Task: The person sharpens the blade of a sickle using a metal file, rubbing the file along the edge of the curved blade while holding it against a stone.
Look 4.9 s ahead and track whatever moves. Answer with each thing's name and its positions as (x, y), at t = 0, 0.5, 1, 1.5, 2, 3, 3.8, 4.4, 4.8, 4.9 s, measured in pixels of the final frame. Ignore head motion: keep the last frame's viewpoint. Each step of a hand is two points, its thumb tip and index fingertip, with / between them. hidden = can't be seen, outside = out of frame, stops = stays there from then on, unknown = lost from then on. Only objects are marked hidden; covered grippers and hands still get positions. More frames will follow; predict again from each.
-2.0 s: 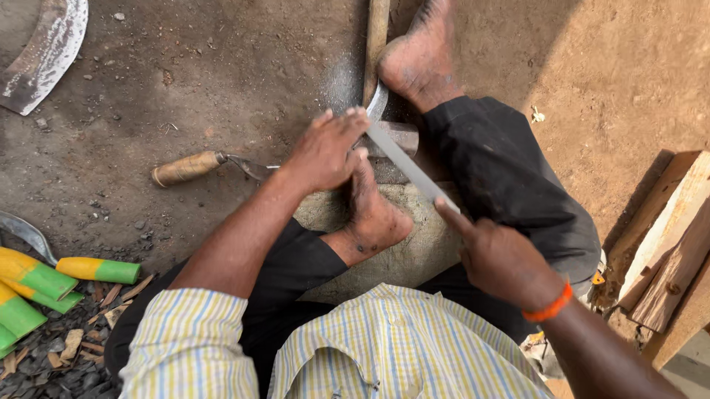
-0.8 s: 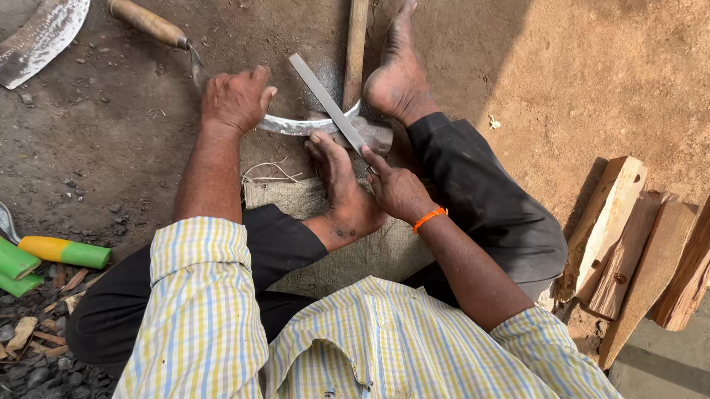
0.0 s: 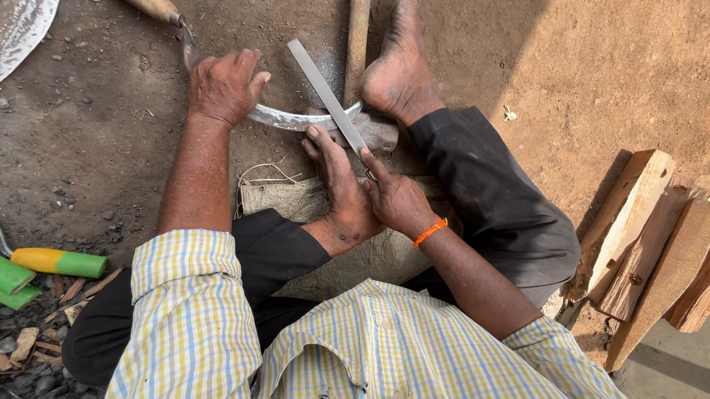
flat metal file: (331, 101) (370, 181) (380, 167) (378, 171) (376, 166) (375, 173) (337, 72) (330, 76) (351, 125) (334, 73)
curved sickle with wooden handle: (222, 100) (227, 89) (227, 89) (227, 89) (227, 89) (227, 89) (227, 89) (226, 94) (224, 84) (225, 80)
left hand: (267, 79)/(255, 60) (336, 160)/(337, 124) (351, 166)/(347, 126) (344, 150)/(340, 113) (343, 157)/(343, 123) (350, 164)/(340, 123) (317, 63)/(303, 21) (227, 86)/(244, 74) (227, 65)/(241, 61) (235, 71)/(249, 67)
right hand: (368, 187)/(366, 151) (406, 248)/(403, 210) (415, 241)/(413, 204) (413, 241)/(411, 202) (408, 248)/(408, 205) (413, 257)/(399, 211) (372, 155)/(368, 114) (375, 149)/(369, 112) (391, 199)/(385, 168) (380, 148)/(375, 121)

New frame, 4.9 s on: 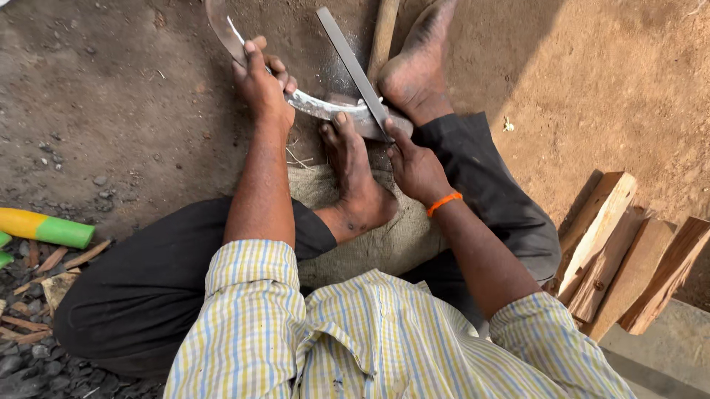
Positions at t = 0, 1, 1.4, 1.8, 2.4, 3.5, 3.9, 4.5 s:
flat metal file: (355, 71) (346, 63) (376, 124) (387, 90) (444, 100) (417, 95) (378, 74) (375, 68)
curved sickle with wooden handle: (247, 62) (233, 59) (250, 73) (258, 92) (278, 95) (359, 94) (369, 88) (390, 66)
left hand: (252, 56)/(266, 53) (243, 50)/(254, 46) (254, 56)/(257, 56) (319, 99)/(281, 61) (361, 97)/(351, 78) (266, 102)/(260, 88) (264, 104)/(259, 90) (249, 81)/(214, 63)
right hand: (391, 151)/(390, 123) (386, 143)/(384, 115) (413, 203)/(410, 171) (412, 175)/(423, 138) (434, 185)/(450, 152) (415, 186)/(434, 151) (399, 152)/(412, 114) (409, 143)/(412, 112)

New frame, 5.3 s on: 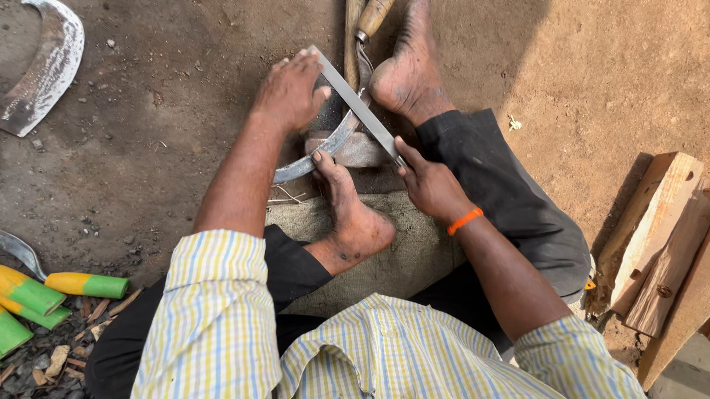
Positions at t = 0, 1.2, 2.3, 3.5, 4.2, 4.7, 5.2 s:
flat metal file: (356, 105) (369, 104) (376, 145) (353, 153) (340, 93) (339, 92) (334, 90)
left hand: (328, 94)/(319, 65) (336, 72)/(330, 63) (351, 134)/(341, 101) (327, 146)/(317, 113) (324, 71)/(300, 37) (326, 65)/(304, 41) (322, 70)/(303, 34)
right hand: (402, 171)/(401, 141) (406, 173)/(410, 139) (412, 225)/(416, 182) (401, 231)/(394, 198) (380, 156)/(373, 124) stops

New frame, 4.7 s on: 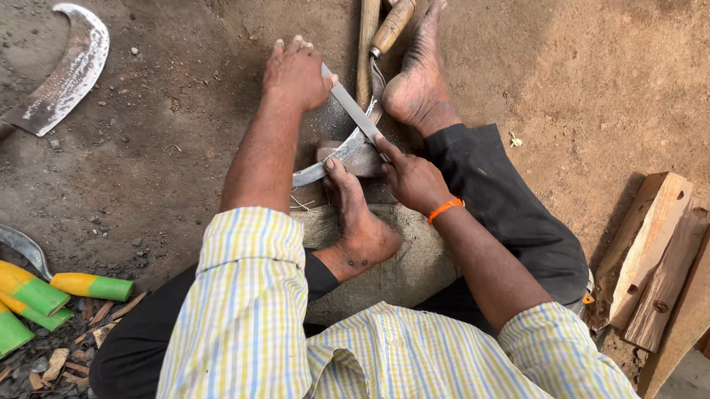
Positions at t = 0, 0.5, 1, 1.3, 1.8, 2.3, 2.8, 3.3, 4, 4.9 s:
flat metal file: (348, 104) (343, 102) (342, 102) (379, 183) (395, 95) (390, 175) (366, 140) (375, 136) (391, 179) (395, 182)
curved sickle with wooden handle: (359, 135) (359, 135) (359, 135) (359, 135) (364, 110) (373, 88) stops
left hand: (336, 79)/(316, 55) (333, 83)/(315, 48) (329, 83)/(313, 48) (358, 181)/(350, 144) (343, 151)/(345, 133) (333, 116)/(332, 97) (340, 127)/(327, 105) (350, 128)/(343, 103) (366, 175)/(355, 133) (359, 180)/(358, 147)
right hand: (386, 171)/(382, 141) (384, 170)/(377, 139) (386, 169)/(380, 136) (420, 254)/(414, 219) (428, 200)/(437, 161) (435, 257)/(432, 223) (408, 212)/(404, 180) (420, 211)/(414, 179) (437, 255)/(427, 212) (441, 256)/(435, 218)

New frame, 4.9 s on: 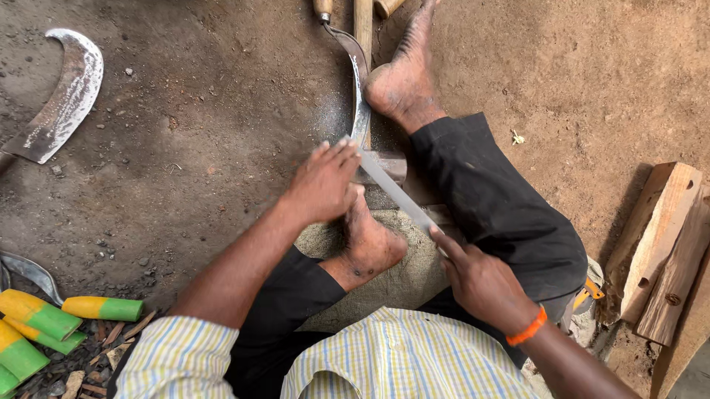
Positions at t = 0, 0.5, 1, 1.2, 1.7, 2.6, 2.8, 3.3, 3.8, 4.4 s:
flat metal file: (392, 190) (388, 189) (386, 197) (354, 143) (358, 153) (384, 188) (363, 124) (368, 128) (370, 122) (390, 171)
left hand: (356, 188)/(353, 154) (347, 175)/(343, 151) (339, 176)/(338, 152) (325, 125)/(320, 102) (330, 132)/(326, 109) (365, 187)/(349, 140) (337, 110)/(331, 94) (338, 112)/(337, 94) (342, 111)/(336, 87) (362, 154)/(355, 124)
right hand: (441, 264)/(433, 226) (439, 258)/(429, 220) (434, 274)/(424, 234) (400, 209)/(393, 179) (407, 228)/(392, 191) (436, 262)/(416, 224) (424, 195)/(402, 157) (427, 201)/(408, 165) (422, 192)/(408, 161) (441, 254)/(423, 212)

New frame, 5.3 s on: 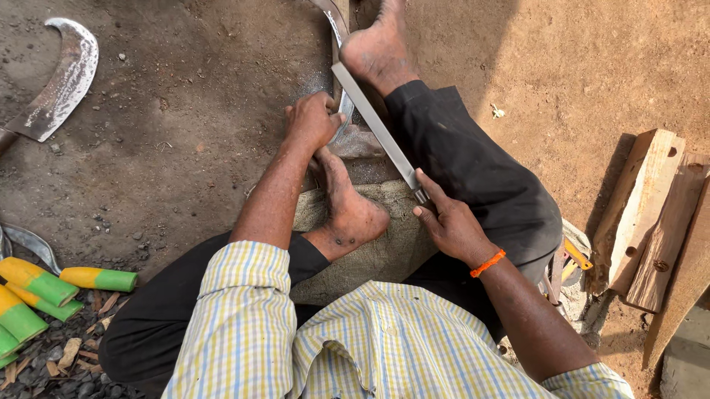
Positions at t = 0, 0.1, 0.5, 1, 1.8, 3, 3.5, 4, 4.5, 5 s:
flat metal file: (375, 125) (377, 149) (344, 98) (347, 108) (366, 173) (341, 97) (353, 124) (350, 116) (345, 117) (342, 120)
left hand: (342, 122)/(332, 108) (326, 118)/(323, 99) (313, 88)/(311, 64) (321, 92)/(316, 78) (332, 159)/(333, 137) (329, 93)/(312, 54) (328, 106)/(322, 90) (325, 110)/(319, 86) (320, 108)/(311, 85) (319, 99)/(316, 87)
right hand: (417, 213)/(423, 171) (419, 228)/(418, 188) (393, 164)/(385, 132) (394, 169)/(386, 137) (421, 255)/(399, 215) (399, 168)/(383, 137) (416, 180)/(393, 147) (417, 179)/(391, 142) (409, 177)/(385, 142) (408, 187)/(381, 151)

